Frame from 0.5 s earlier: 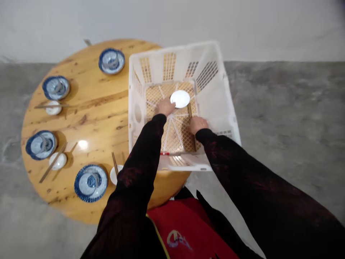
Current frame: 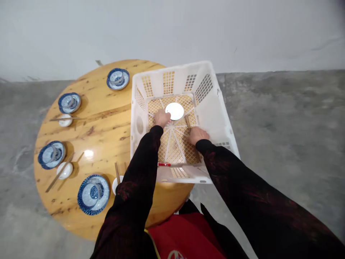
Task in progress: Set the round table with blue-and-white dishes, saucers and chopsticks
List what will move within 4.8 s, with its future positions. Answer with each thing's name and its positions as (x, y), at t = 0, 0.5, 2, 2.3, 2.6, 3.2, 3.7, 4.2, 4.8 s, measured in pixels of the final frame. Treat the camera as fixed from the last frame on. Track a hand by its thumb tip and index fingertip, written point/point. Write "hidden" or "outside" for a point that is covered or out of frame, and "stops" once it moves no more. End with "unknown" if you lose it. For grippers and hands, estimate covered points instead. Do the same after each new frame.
small white saucer: (175, 111) (147, 108) outside outside outside outside outside outside outside
pair of wooden chopsticks: (190, 132) (188, 131) hidden outside outside (2, 250) outside outside (1, 126)
left hand: (167, 116)/(169, 116) (138, 115)/(141, 116) outside outside outside unknown

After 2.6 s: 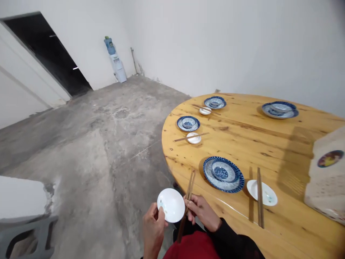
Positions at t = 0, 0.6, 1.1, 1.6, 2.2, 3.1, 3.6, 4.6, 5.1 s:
small white saucer: (171, 205) (139, 145) (127, 122) (144, 99) (166, 84) (204, 71) (235, 69) (261, 100) (262, 101)
pair of wooden chopsticks: (187, 205) (162, 148) (150, 124) (156, 106) (175, 90) (202, 77) (229, 76) (237, 79) (242, 79)
right hand: (186, 192)/(184, 189) (160, 144)/(159, 149) (146, 120)/(147, 126) (154, 103)/(154, 107) (175, 87)/(174, 91) (204, 74)/(202, 78) (231, 73)/(227, 77) (243, 76)/(237, 82) (249, 76)/(242, 82)

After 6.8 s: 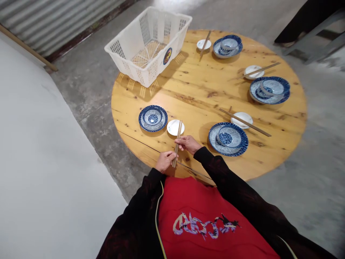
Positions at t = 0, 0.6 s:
pair of wooden chopsticks: (177, 144) (174, 132)
left hand: (179, 153)/(178, 157) (175, 141)/(175, 146)

